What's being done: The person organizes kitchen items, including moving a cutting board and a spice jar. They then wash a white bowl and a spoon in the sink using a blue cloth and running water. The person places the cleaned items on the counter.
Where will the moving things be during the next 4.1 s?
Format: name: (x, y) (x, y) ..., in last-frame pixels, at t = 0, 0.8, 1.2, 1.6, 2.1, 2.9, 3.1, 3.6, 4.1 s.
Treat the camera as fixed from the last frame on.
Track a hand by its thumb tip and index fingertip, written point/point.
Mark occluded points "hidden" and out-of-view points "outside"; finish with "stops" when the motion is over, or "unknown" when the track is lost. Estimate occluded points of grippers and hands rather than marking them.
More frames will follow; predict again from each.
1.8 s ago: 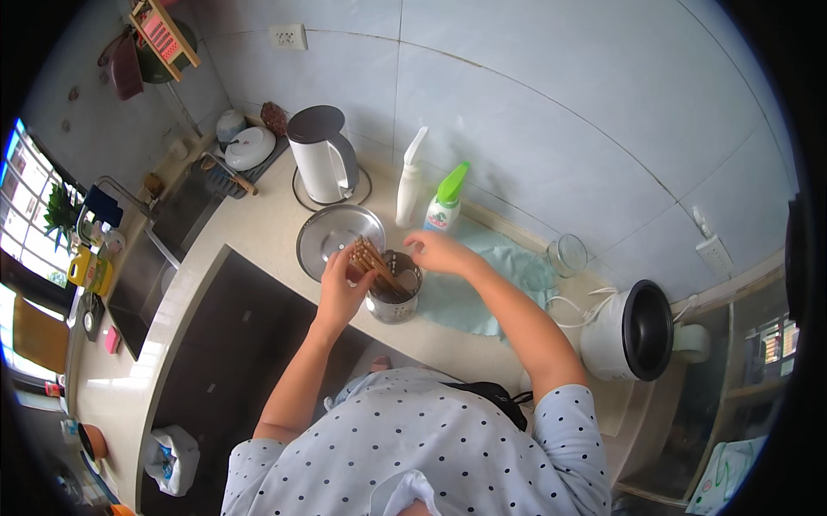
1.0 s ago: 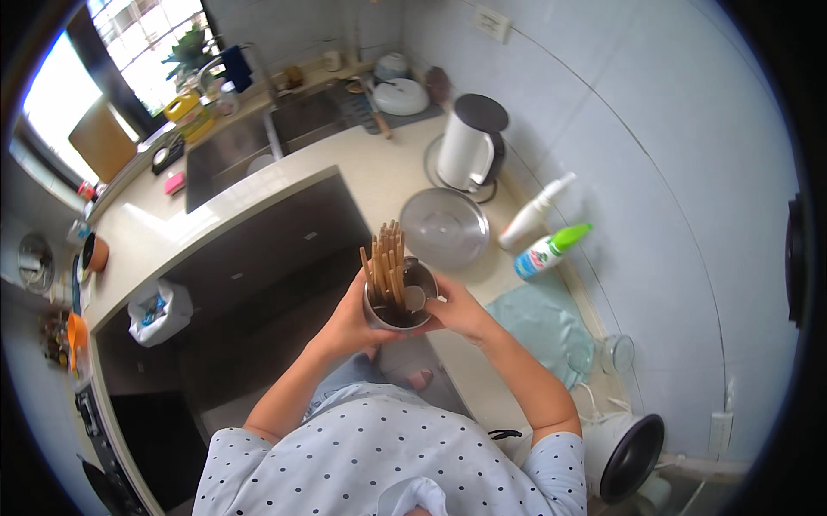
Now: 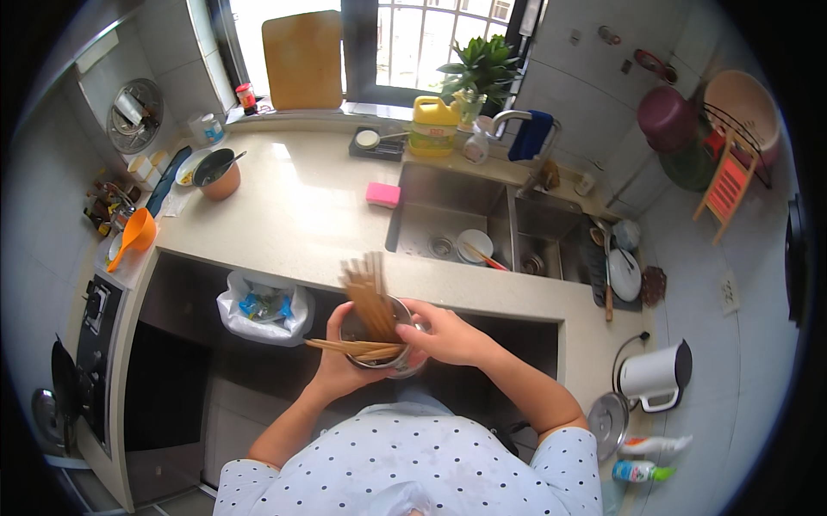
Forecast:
steel utensil holder with chopsticks: (380, 334) (312, 144) (324, 126) (334, 126) (333, 114) (335, 131) stops
left hand: (395, 371)/(353, 303) (325, 149)/(298, 134) (335, 128)/(311, 119) (345, 128)/(322, 117) (337, 109)/(321, 88) (326, 135)/(323, 122) (329, 129)/(327, 124) (316, 166)/(315, 164) (320, 193)/(319, 190)
right hand: (402, 329)/(395, 306) (423, 240)/(415, 244) (404, 227)/(400, 233) (386, 203)/(383, 210) (380, 204)/(377, 212) (381, 214)/(377, 221) (375, 169)/(372, 174) (352, 66)/(358, 68) (335, 41)/(339, 46)

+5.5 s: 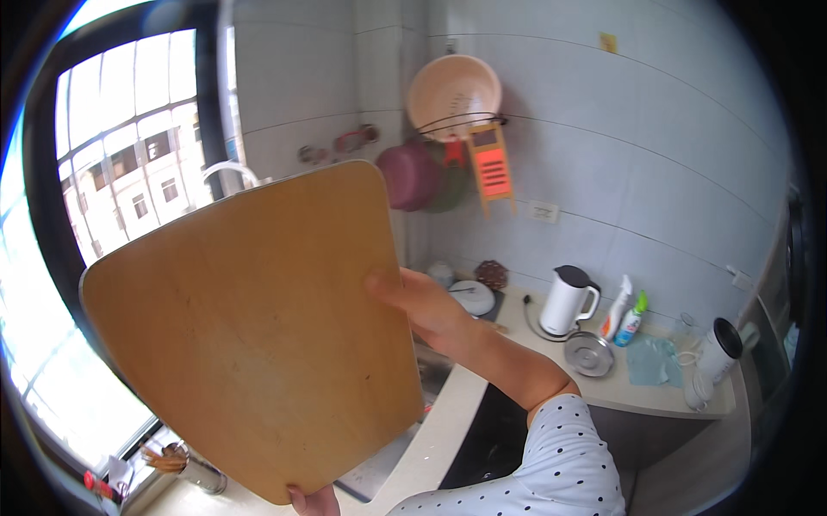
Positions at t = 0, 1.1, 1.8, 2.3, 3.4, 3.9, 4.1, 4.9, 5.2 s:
wooden cutting board: (269, 329) (622, 121) (605, 109) (596, 118) hidden hidden hidden hidden hidden
left hand: (285, 491)/(284, 462) (523, 364)/(525, 353) (464, 398)/(459, 394) (484, 400)/(485, 399) outside outside outside (109, 486)/(101, 500) (109, 487)/(101, 496)
right hand: (368, 282)/(355, 274) (649, 153)/(642, 156) (632, 134)/(629, 141) (625, 165)/(632, 166) (451, 408)/(440, 408) (197, 416)/(198, 423) (183, 422)/(182, 424) (132, 441)/(130, 445) (122, 458)/(120, 459)

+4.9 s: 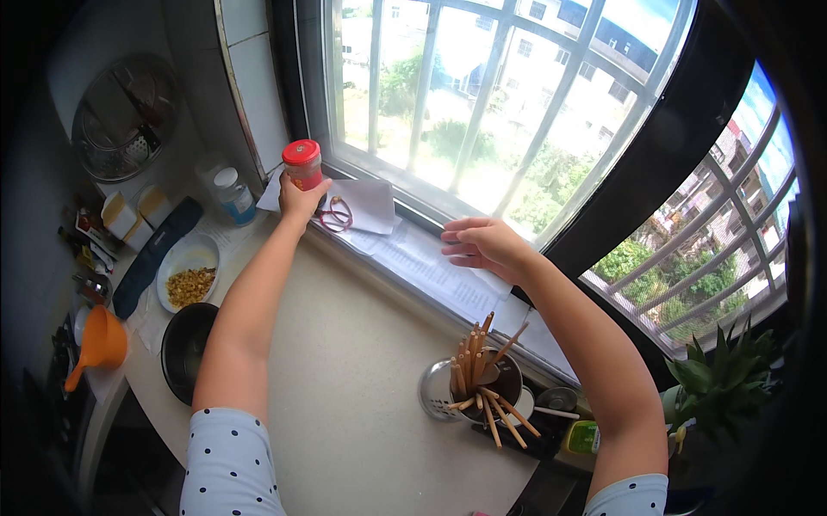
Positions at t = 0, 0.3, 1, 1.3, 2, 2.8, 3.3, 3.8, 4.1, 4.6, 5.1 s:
spice jar with red lid: (305, 169) (307, 168) (298, 156) (249, 142) (321, 170) (328, 171) (286, 162) (293, 171) stops
blank white paper sheet: (341, 203) (341, 203) (336, 213) (347, 217) (404, 239) (509, 304) (506, 315) (510, 312) (528, 324) (563, 349) (558, 346)
red cord with pendant: (336, 214) (336, 214) (329, 219) (345, 227) (395, 246) (490, 297) (488, 309) (486, 306) (508, 319) (547, 345) (542, 342)
left hand: (328, 183)/(290, 169) (326, 181)/(299, 167) (318, 168)/(299, 153) (272, 152)/(250, 140) (342, 185)/(322, 164) (352, 183)/(325, 169) (305, 166)/(279, 160) (299, 158)/(301, 148) (438, 290)/(442, 276) (456, 319)/(463, 306) (459, 303)/(461, 297)
right hand: (462, 239)/(447, 229) (407, 215)/(400, 204) (383, 217)/(384, 217) (415, 224)/(413, 224) (487, 256)/(482, 255) (588, 338)/(583, 335) (575, 353)/(573, 352) (573, 334)/(574, 333) (592, 349)/(592, 352) (622, 373)/(618, 373) (617, 371)/(614, 373)

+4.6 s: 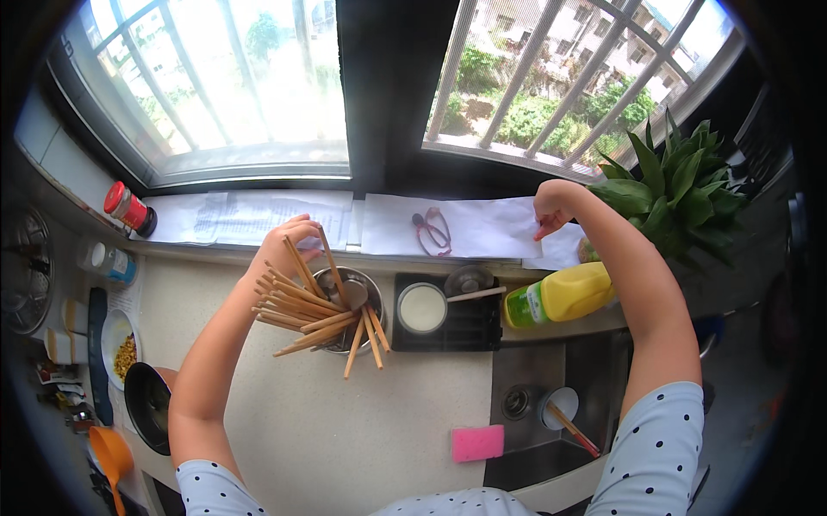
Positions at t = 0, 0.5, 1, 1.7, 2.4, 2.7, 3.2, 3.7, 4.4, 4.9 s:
blank white paper sheet: (451, 227) (442, 227) (443, 228) (431, 228) (439, 231) stops
red cord with pendant: (432, 231) (424, 231) (423, 231) (407, 230) (416, 230) stops
left hand: (318, 253)/(317, 237) (313, 237)/(312, 231) (334, 243)/(333, 238) (308, 225)/(307, 219) (338, 251)/(344, 241) (342, 251)/(345, 240) (339, 251)/(342, 237) (337, 247)/(337, 232) (343, 252)/(343, 242) (241, 229)/(240, 222)
right hand: (539, 223)/(535, 225) (533, 223)/(530, 227) (532, 226)/(530, 227) (520, 225)/(518, 226) (523, 218)/(520, 229) (522, 220)/(520, 232) (524, 223)/(524, 236) (521, 223)/(523, 235) (522, 218)/(521, 222) (526, 210)/(521, 213)

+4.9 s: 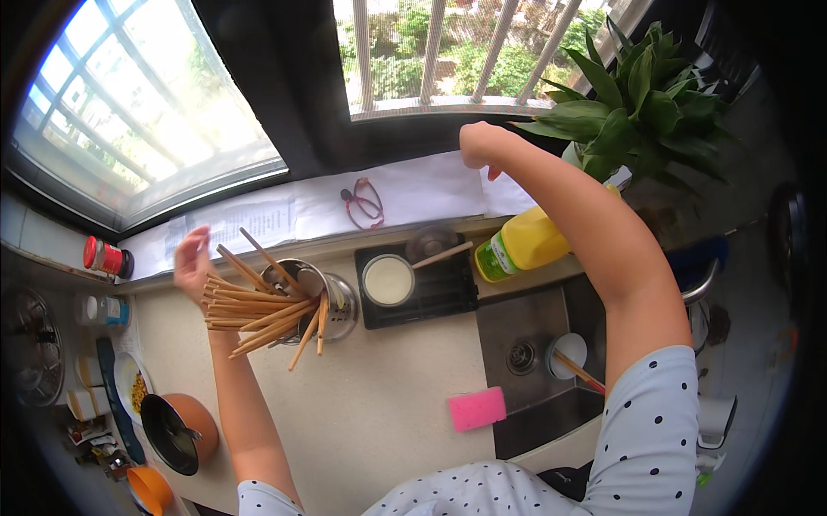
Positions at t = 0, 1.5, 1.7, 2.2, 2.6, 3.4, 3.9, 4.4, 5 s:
left hand: (200, 246)/(196, 241) (465, 206)/(466, 186) (469, 207)/(467, 187) (468, 208)/(469, 188) (470, 209)/(468, 188) (452, 456)/(501, 413) outside outside (554, 490)/(551, 482)
right hand: (479, 157)/(476, 162) (485, 152)/(488, 158) (481, 160)/(482, 162) (483, 165)/(478, 165) (480, 160)/(475, 161) outside outside outside (614, 379)/(607, 376)

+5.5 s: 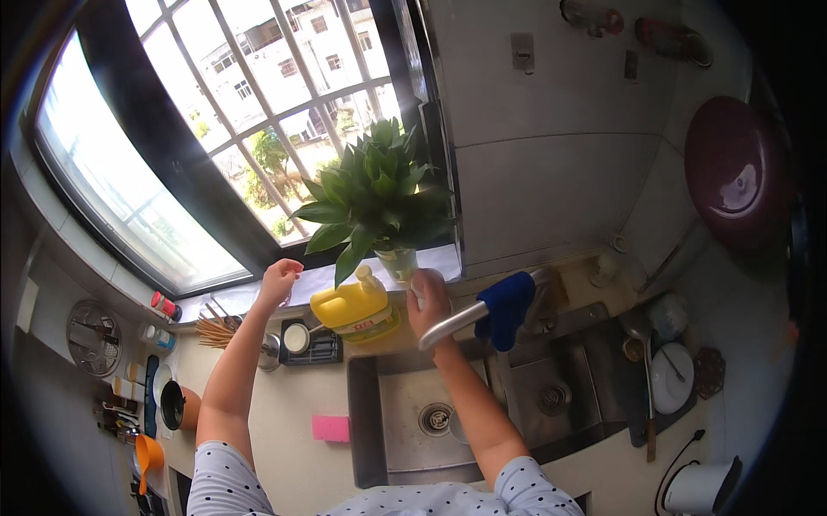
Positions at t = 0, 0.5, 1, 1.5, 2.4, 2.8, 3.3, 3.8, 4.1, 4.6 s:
left hand: (295, 275)/(302, 269) (337, 299)/(331, 290) (339, 302)/(332, 292) (341, 304)/(332, 294) (329, 299)/(328, 291) (331, 303)/(339, 284) (390, 483)/(404, 472) outside outside outside
right hand: (410, 294)/(419, 273) (395, 271)/(398, 245) (392, 266)/(397, 242) (388, 263)/(397, 239) (419, 281)/(412, 272) (427, 336)/(417, 334) (492, 472)/(489, 463) outside/(456, 510) outside outside

